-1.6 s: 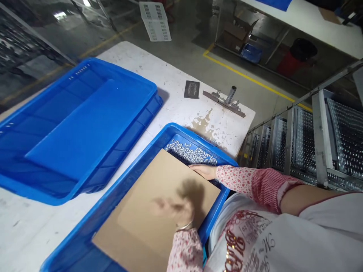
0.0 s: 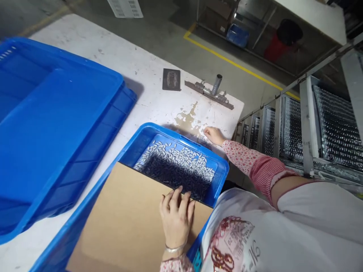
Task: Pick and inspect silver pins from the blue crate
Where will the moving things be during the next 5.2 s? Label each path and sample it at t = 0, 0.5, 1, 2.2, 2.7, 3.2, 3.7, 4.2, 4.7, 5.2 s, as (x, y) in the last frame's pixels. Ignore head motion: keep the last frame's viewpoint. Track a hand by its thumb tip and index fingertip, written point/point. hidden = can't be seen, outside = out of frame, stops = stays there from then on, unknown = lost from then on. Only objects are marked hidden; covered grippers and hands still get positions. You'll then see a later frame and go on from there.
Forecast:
grey ribbed pin board with cardboard back: (136, 223) (138, 224) (149, 214) outside outside outside outside outside outside outside
right hand: (204, 133)/(202, 133) (191, 164)/(188, 164) (188, 189)/(185, 186) (148, 165)/(141, 162) (116, 249)/(93, 241) outside (147, 263)/(153, 255) (149, 261)/(150, 255) (149, 234)/(148, 229) (148, 233)/(150, 224)

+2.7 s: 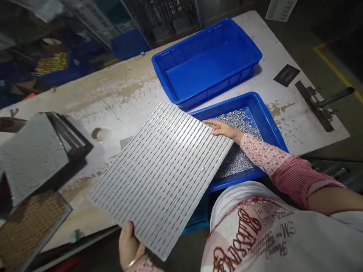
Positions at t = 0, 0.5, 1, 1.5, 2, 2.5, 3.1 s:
grey ribbed pin board with cardboard back: (164, 174) (136, 178) (157, 167) (159, 166) (167, 157) (168, 155) (165, 155)
right hand: (210, 134)/(202, 124) (189, 168)/(190, 166) (197, 163)/(199, 163) (199, 163)/(199, 161) (208, 151)/(209, 148) stops

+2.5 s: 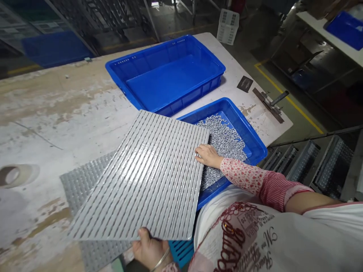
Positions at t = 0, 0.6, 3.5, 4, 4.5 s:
grey ribbed pin board with cardboard back: (150, 174) (146, 175) (133, 181) stops
right hand: (195, 157)/(196, 155) (197, 157)/(196, 155) (239, 146)/(235, 146) (242, 146)/(238, 145) (228, 156)/(221, 152)

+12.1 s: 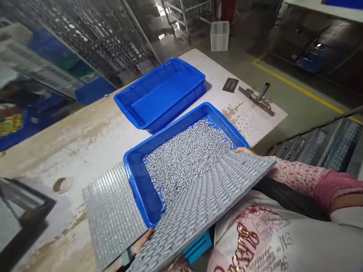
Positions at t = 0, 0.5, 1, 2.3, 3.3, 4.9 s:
grey ribbed pin board with cardboard back: (204, 202) (179, 170) (187, 155) (178, 155) (192, 154) (184, 150)
right hand: (236, 153)/(235, 155) (220, 135)/(217, 138) (208, 135)/(208, 136) (207, 142)/(206, 143) (219, 139)/(215, 139) (213, 130)/(213, 131)

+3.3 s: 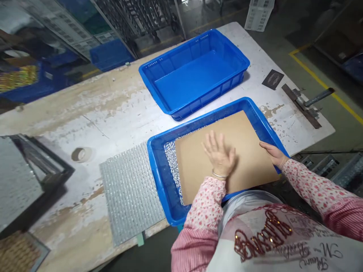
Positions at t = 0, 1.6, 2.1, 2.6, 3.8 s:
grey ribbed pin board with cardboard back: (224, 156) (213, 148) (193, 144) (210, 190) (177, 155)
left hand: (235, 149)/(224, 135) (178, 156)/(175, 159) (163, 177)/(149, 174) (144, 229)/(163, 229) (151, 193)/(151, 180)
right hand: (257, 146)/(250, 144) (250, 133)/(246, 133) (264, 133)/(258, 128) (251, 130)/(244, 126) (245, 140)/(244, 136)

